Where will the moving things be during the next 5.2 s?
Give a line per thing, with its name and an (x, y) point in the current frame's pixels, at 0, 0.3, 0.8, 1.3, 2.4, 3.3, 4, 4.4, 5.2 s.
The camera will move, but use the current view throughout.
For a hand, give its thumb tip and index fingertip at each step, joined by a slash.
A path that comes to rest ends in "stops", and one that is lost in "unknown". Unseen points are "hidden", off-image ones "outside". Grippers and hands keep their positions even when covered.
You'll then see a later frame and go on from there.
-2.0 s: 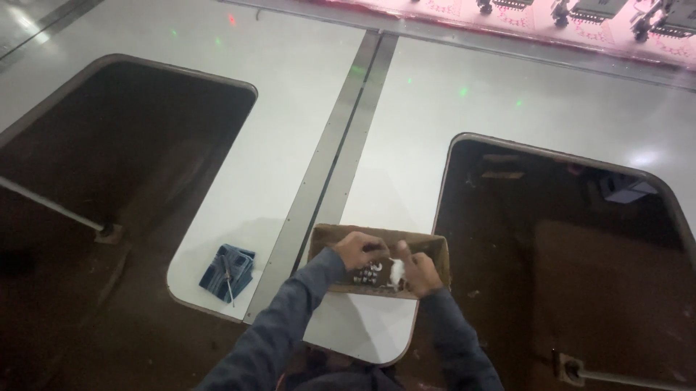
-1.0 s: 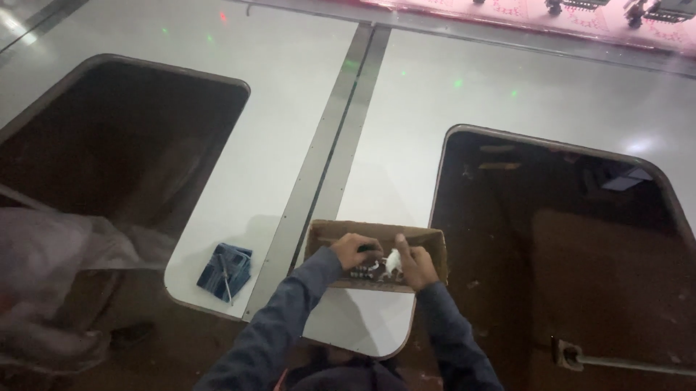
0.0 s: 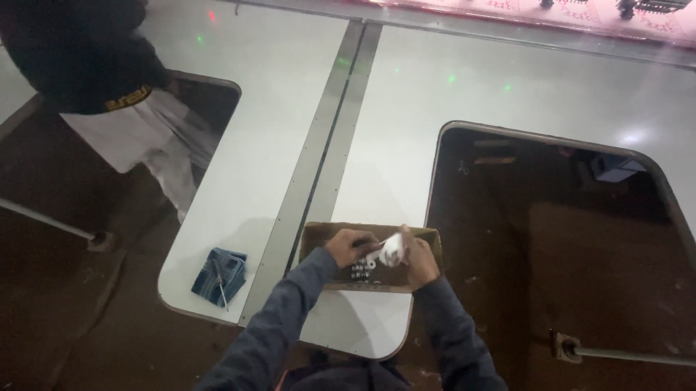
white thread bundle: (393, 251) (385, 234) (383, 264) (389, 236) (387, 266) (399, 248) (399, 256) (395, 242) (400, 242)
small black-handled tool: (363, 242) (366, 248) (362, 242) (368, 251) (365, 248) (365, 245) (369, 248) (375, 248) (377, 249)
left hand: (373, 245)/(379, 244) (375, 251)/(381, 248) (372, 245)/(378, 246) (375, 256)/(378, 256) (377, 253)/(379, 252) (378, 250)/(382, 245) (378, 252)/(383, 249) (382, 255)/(390, 250) (387, 256)/(392, 254)
right hand: (393, 227)/(391, 242) (389, 239)/(384, 241) (383, 249)/(381, 264) (392, 238)/(390, 237) (387, 238)/(390, 265) (410, 224)/(399, 248) (408, 229)/(401, 240) (394, 244)/(391, 249) (407, 236)/(403, 237)

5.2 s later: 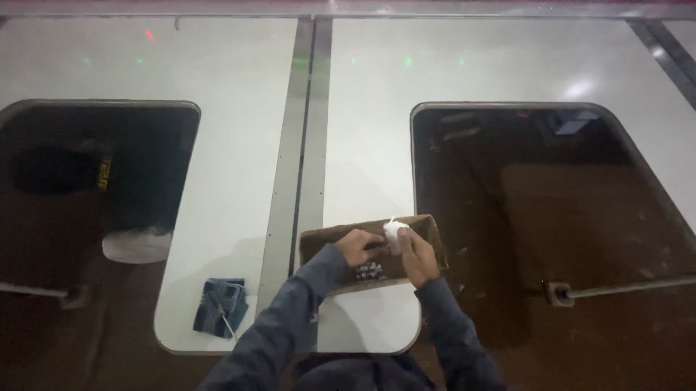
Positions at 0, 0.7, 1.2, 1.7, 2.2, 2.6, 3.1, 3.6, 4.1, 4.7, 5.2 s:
white thread bundle: (395, 234) (403, 252) (386, 248) (384, 265) (390, 244) (380, 264) (392, 240) (388, 258) (390, 249) (398, 241) (381, 266)
left hand: (385, 250)/(388, 247) (383, 249)/(391, 246) (372, 256)/(382, 253) (380, 249)/(382, 253) (378, 258)/(385, 258) (376, 248)/(382, 250) (376, 254)/(381, 255) (377, 249)/(384, 252) (371, 254)/(385, 253) (376, 255)/(382, 257) (378, 251)/(381, 253)
right hand: (401, 227)/(396, 228) (417, 223)/(404, 236) (385, 244)/(380, 257) (402, 239)/(385, 260) (389, 248)/(385, 251) (396, 235)/(377, 266) (390, 245)/(389, 248) (409, 236)/(385, 255) (386, 246)/(383, 259) (407, 231)/(403, 230) (395, 233)/(379, 263)

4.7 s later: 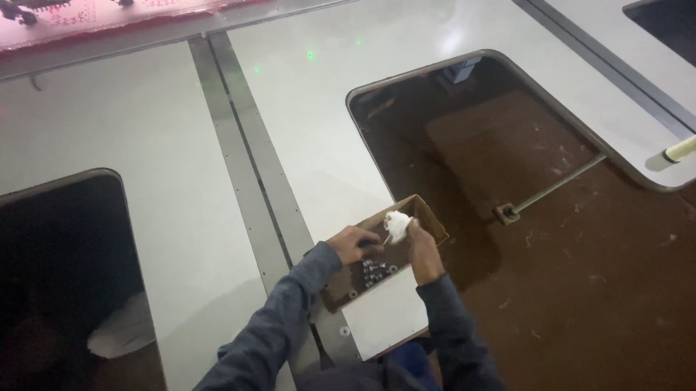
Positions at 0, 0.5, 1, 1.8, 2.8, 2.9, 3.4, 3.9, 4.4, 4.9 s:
white thread bundle: (397, 226) (390, 256) (385, 233) (392, 231) (390, 239) (387, 261) (398, 226) (391, 259) (388, 235) (398, 236)
right hand: (405, 214)/(395, 215) (392, 220)/(385, 254) (387, 230)/(382, 239) (391, 232)/(387, 236) (388, 237)/(385, 255) (385, 238)/(389, 267) (410, 216)/(391, 224) (396, 225)/(400, 263) (388, 234)/(384, 245) (417, 213)/(392, 231)

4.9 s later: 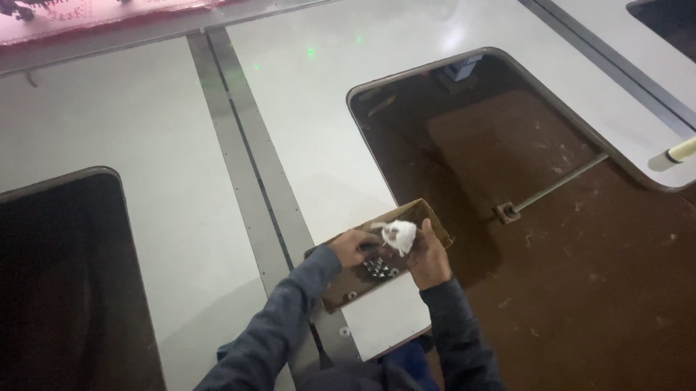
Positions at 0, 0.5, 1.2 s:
white thread bundle: (399, 236) (390, 259) (390, 255)
right hand: (418, 213)/(393, 231) (396, 231)/(399, 266) (391, 235)/(392, 259)

